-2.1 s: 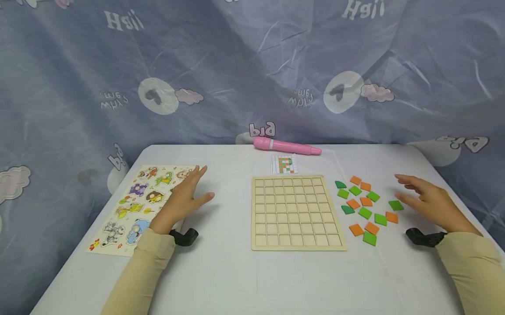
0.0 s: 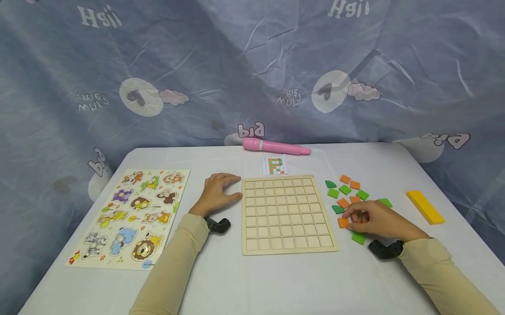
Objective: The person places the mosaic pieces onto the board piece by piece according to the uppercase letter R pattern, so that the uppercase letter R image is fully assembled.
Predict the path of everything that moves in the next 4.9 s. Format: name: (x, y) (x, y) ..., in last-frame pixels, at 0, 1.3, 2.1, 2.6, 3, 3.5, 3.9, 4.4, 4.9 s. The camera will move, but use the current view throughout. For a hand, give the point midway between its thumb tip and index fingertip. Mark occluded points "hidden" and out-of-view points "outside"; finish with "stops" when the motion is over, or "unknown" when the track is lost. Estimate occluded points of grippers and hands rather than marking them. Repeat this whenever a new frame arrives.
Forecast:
orange square tile: (344, 223) (345, 216) (316, 195) (296, 190) (284, 189) (274, 189) (270, 190) stops
right hand: (352, 225) (354, 220) (326, 197) (306, 190) (293, 189) (283, 189) (278, 191) (277, 191) (291, 190)

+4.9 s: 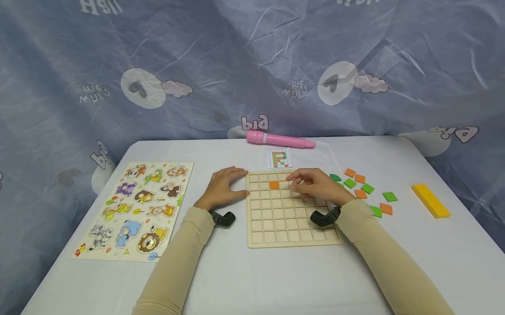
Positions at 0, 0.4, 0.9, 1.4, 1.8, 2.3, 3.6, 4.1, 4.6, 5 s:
light green square tile: (366, 231) (366, 231) (366, 231) (366, 231) (366, 231) (366, 231) (359, 209) (333, 192) (307, 185) (296, 184)
right hand: (296, 184) (325, 194) (367, 205) (373, 211) (378, 225) (374, 230) (372, 212) (344, 194) (316, 185) (304, 184)

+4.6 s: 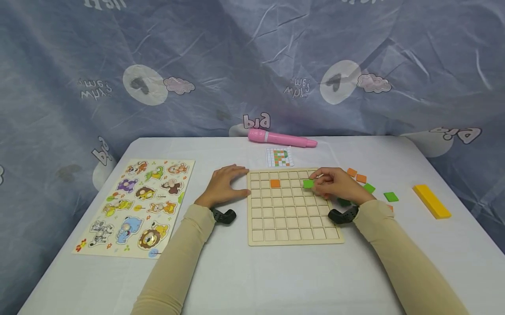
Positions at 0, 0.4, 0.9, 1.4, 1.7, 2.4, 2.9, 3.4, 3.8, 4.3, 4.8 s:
light green square tile: (309, 184) (297, 183) (287, 182) stops
right hand: (318, 184) (305, 183) (295, 182) (294, 183) (294, 183) (325, 188) (362, 200) (375, 202) (376, 212) (375, 216) (375, 217)

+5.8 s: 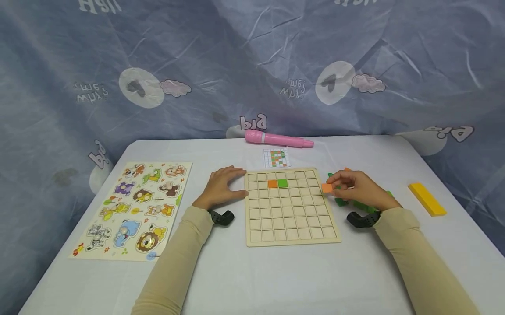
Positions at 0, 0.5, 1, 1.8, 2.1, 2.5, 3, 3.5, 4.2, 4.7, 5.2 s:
orange square tile: (327, 188) (307, 181) (296, 180) (293, 182) stops
dark green rounded tile: (341, 201) (341, 201) (341, 201) (341, 201) (341, 201) (341, 201) (341, 201) (341, 201) (341, 201) (340, 199) (333, 191)
right hand: (336, 189) (315, 182) (303, 181) (300, 183) (301, 182) (313, 181) (342, 186) (348, 189) (348, 201) (347, 201) (339, 193)

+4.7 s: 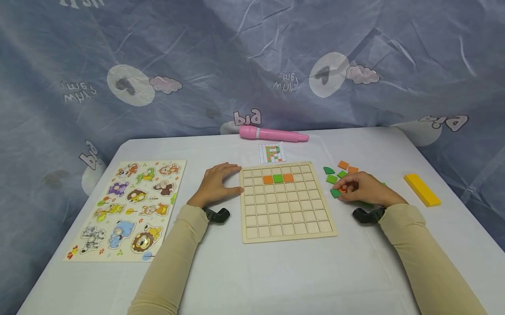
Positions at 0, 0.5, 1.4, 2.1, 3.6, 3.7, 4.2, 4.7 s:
dark green rounded tile: (335, 193) (328, 185) (300, 175) stops
right hand: (342, 195) (334, 187) (306, 177) (303, 178) (346, 181) (352, 183) (366, 189) (367, 194)

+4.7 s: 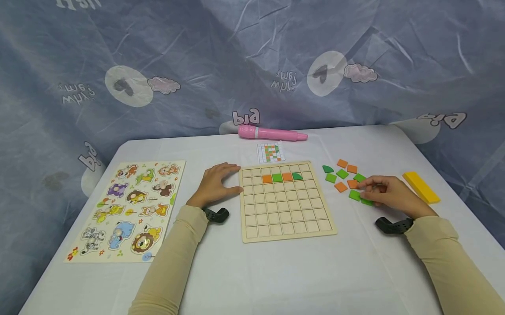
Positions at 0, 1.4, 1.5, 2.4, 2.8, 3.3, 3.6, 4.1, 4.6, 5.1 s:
light green square tile: (355, 195) (355, 192) (355, 192) (321, 181) (296, 179) (274, 183) (269, 186) stops
right hand: (366, 192) (364, 195) (365, 195) (332, 183) (307, 179) (283, 183) (278, 186) (277, 188) (278, 187) (302, 182)

